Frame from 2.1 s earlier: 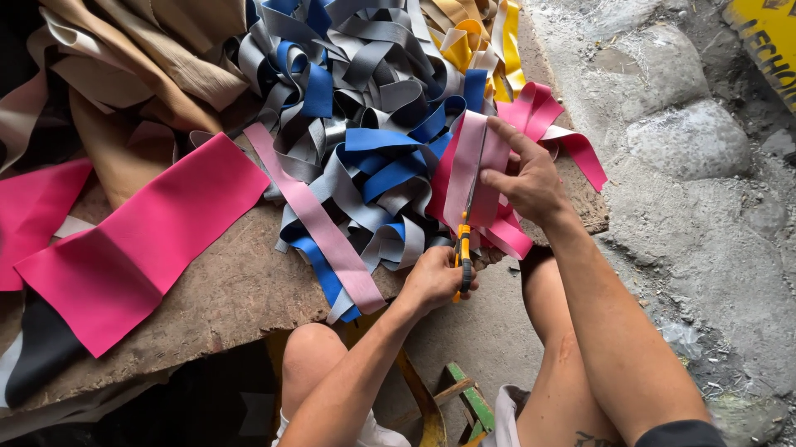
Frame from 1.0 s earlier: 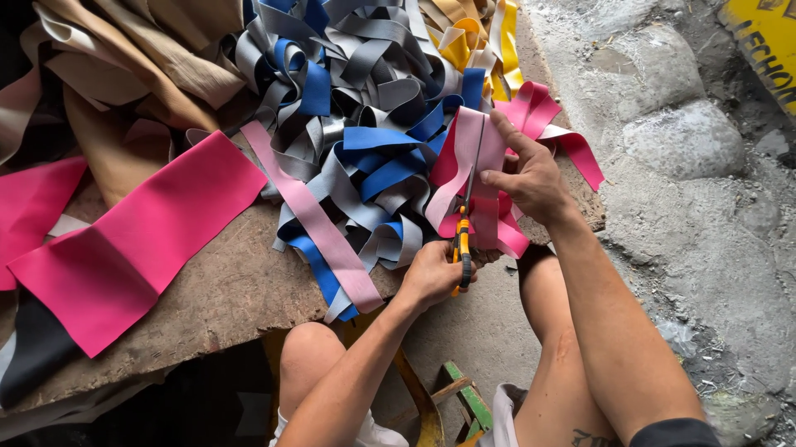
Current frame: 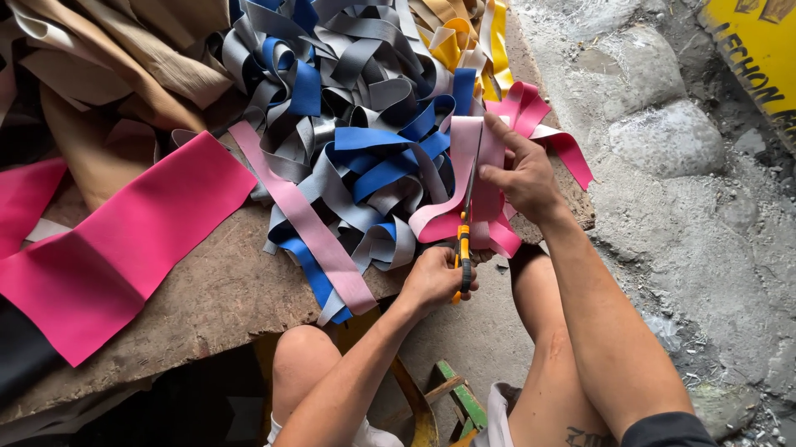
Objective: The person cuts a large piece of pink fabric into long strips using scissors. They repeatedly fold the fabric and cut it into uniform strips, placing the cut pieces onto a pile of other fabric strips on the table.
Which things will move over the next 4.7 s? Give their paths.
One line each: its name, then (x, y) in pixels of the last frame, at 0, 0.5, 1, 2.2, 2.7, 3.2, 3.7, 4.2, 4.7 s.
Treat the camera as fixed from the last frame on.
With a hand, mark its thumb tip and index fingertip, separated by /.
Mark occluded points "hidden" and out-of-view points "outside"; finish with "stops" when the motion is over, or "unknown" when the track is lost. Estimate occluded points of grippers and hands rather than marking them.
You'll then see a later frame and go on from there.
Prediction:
yellow-handled scissors: (464, 230) (463, 229) (460, 227) (453, 212) (454, 253) (283, 373) (199, 392) (208, 374) (211, 381)
narrow pink fabric piece with pale backing: (475, 168) (475, 166) (469, 158) (453, 174) (506, 151) (524, 144) hidden hidden hidden
large bright pink fabric sheet: (122, 245) (122, 245) (122, 245) (122, 245) (122, 245) (122, 245) (122, 245) (127, 242) (238, 125)
left hand: (477, 277)/(473, 278) (475, 278)/(470, 281) (473, 272)/(473, 277) (466, 257)/(458, 263) (452, 302)/(445, 311) (314, 402)/(312, 386) (253, 404)/(247, 402) (238, 394)/(239, 404) (237, 403)/(245, 401)
right hand: (476, 174)/(488, 115) (481, 161)/(496, 101) (468, 163)/(480, 110) (438, 187)/(466, 130) (529, 109)/(536, 115) (553, 88)/(550, 92) (329, 158)/(335, 122) (210, 159)/(223, 143) outside

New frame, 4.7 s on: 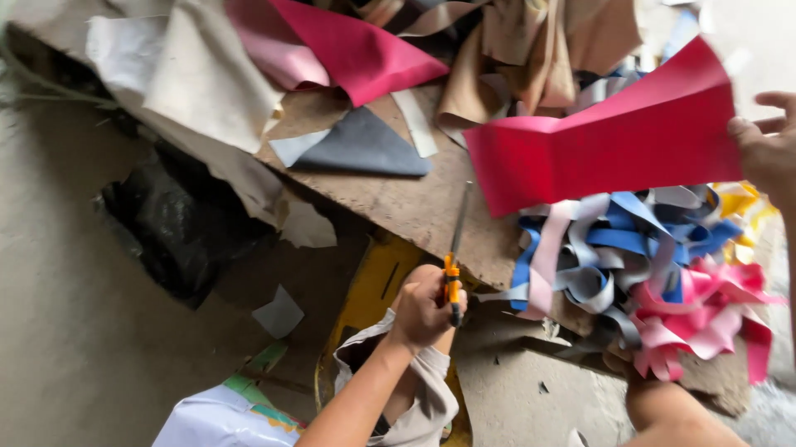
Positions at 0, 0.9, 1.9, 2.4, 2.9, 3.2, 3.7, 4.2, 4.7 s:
yellow-handled scissors: (451, 267) (454, 275) hidden hidden (484, 259) (561, 266) (563, 307) (564, 344) (567, 389)
large bright pink fabric sheet: (609, 139) (592, 162) (624, 235) (604, 252) (596, 272) (627, 270) (686, 268) (644, 281) (672, 275)
right hand: (737, 115)/(756, 98) (626, 159)/(614, 166) (602, 249)/(593, 268) (615, 259)/(600, 265) (612, 275)/(613, 257) (610, 284)/(599, 268) (684, 280)/(697, 248) (655, 275)/(652, 254) (684, 281)/(685, 239)

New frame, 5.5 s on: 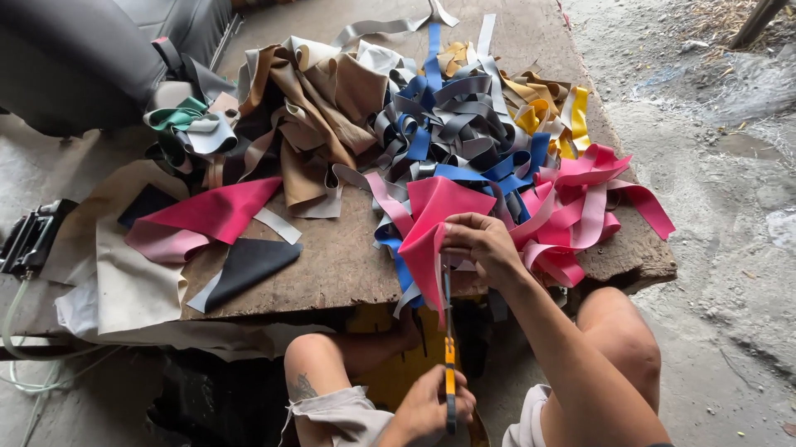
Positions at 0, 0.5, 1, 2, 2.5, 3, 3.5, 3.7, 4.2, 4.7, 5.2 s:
yellow-handled scissors: (449, 345) (432, 332) (436, 335) (451, 409) (456, 417) (475, 401) (482, 379) (488, 387) (488, 366) (490, 346) (492, 316)
large bright pink fabric sheet: (435, 230) (433, 239) (435, 233) (438, 280) (440, 304) (460, 289) (464, 282) (473, 291) (467, 284) stops
left hand: (468, 401)/(463, 384) (456, 381)/(449, 368) (455, 381)/(450, 371) outside outside outside (491, 431)/(488, 431) (493, 440)/(491, 435) (496, 415)/(491, 411) (494, 395)/(494, 393) (500, 362)/(497, 360)
right hand: (448, 225)/(446, 223) (441, 267)/(430, 244) (433, 289)/(432, 235) (456, 350)/(455, 299) (462, 367)/(467, 308) (485, 358)/(498, 303) (489, 343)/(501, 294) (501, 329)/(511, 290) (497, 337)/(509, 285) (500, 324)/(509, 295) (496, 320)/(488, 318)

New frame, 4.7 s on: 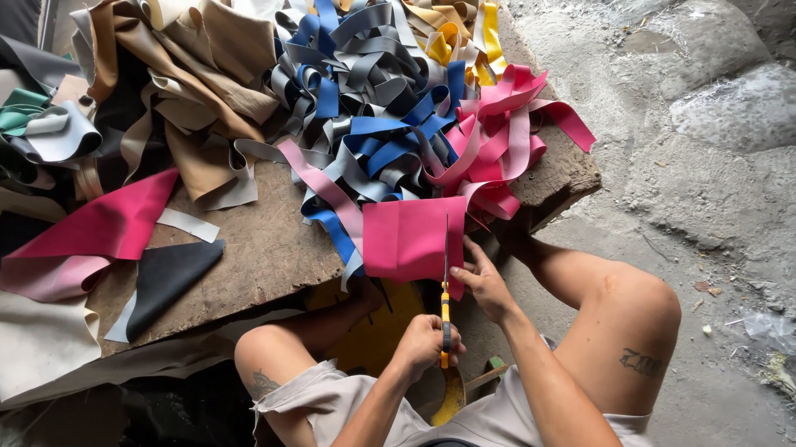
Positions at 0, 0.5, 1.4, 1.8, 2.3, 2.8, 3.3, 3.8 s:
yellow-handled scissors: (445, 296) (441, 266) (400, 223) (399, 220) (395, 224) (377, 222) (362, 234) (311, 208)
large bright pink fabric sheet: (413, 240) (410, 238) (400, 235) (405, 238) (404, 242) (406, 257) (401, 245) (372, 248)
long pale pink fabric strip: (322, 186) (322, 186) (322, 186) (322, 186) (322, 186) (322, 186) (320, 220) hidden
bright pink fabric strip: hidden hidden (434, 264) (506, 121) hidden hidden hidden hidden
left hand: (458, 342)/(457, 339) (457, 309)/(455, 307) (384, 257)/(370, 236) (390, 249)/(370, 230) (389, 253)/(368, 234) (364, 244)/(353, 239) (361, 254)/(348, 245) (343, 237)/(326, 224)
right hand: (451, 271)/(455, 241) (447, 268)/(439, 268) (424, 239)/(418, 241) (473, 78)/(471, 81) (429, 290)/(442, 270) (408, 277)/(417, 268) (401, 281)/(425, 251) (391, 271)/(394, 252)

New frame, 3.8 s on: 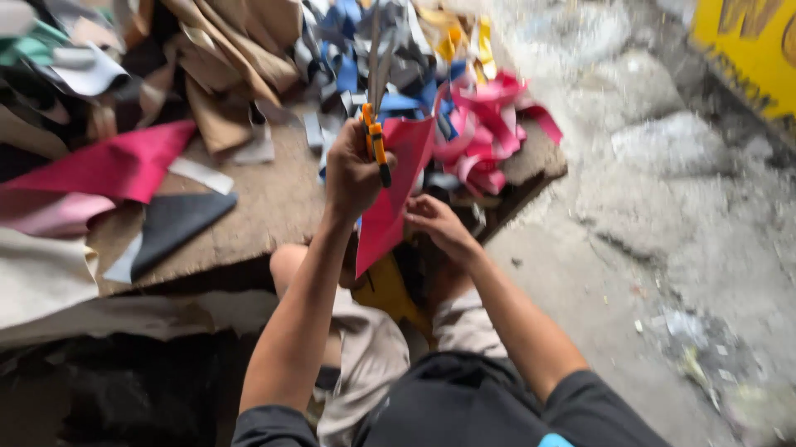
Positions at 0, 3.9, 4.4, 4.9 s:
yellow-handled scissors: (373, 124) (374, 194) hidden hidden
large bright pink fabric sheet: (392, 192) outside stops
left hand: (391, 157)/(380, 143) (398, 190)/(378, 183) unknown

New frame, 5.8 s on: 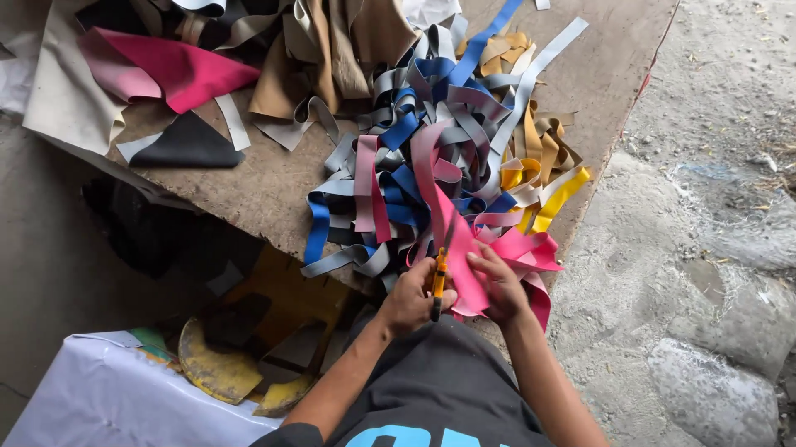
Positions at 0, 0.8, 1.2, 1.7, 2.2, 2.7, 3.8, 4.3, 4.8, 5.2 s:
yellow-handled scissors: (442, 261) (416, 157) (351, 164) (322, 113) (323, 111) (460, 175) (429, 295) (425, 284) (425, 316) (448, 324)
large bright pink fabric sheet: (458, 248) (584, 309) (550, 295) (550, 319) (628, 367) (666, 367) (546, 255) (477, 207) (538, 175) (572, 176)
long pale pink fabric strip: (369, 186) (368, 150) (368, 152) (370, 156) (365, 157) (490, 232) hidden hidden hidden hidden
left hand: (455, 295)/(446, 277) (406, 189)/(396, 180) (359, 185)/(341, 180) (332, 147)/(314, 145) (328, 143)/(317, 139) (476, 238)/(480, 208) (447, 310)/(447, 329) (430, 337)/(430, 324) (425, 364)/(420, 349) (451, 368)/(440, 362)
right hand: (472, 252)/(468, 239) (630, 342)/(648, 317) (572, 326)/(600, 325) (568, 346)/(571, 336) (644, 387)/(659, 383) (649, 381)/(678, 374) (513, 252)/(537, 218) (503, 255)/(494, 241) (481, 243)/(489, 209) (469, 281)/(480, 239)

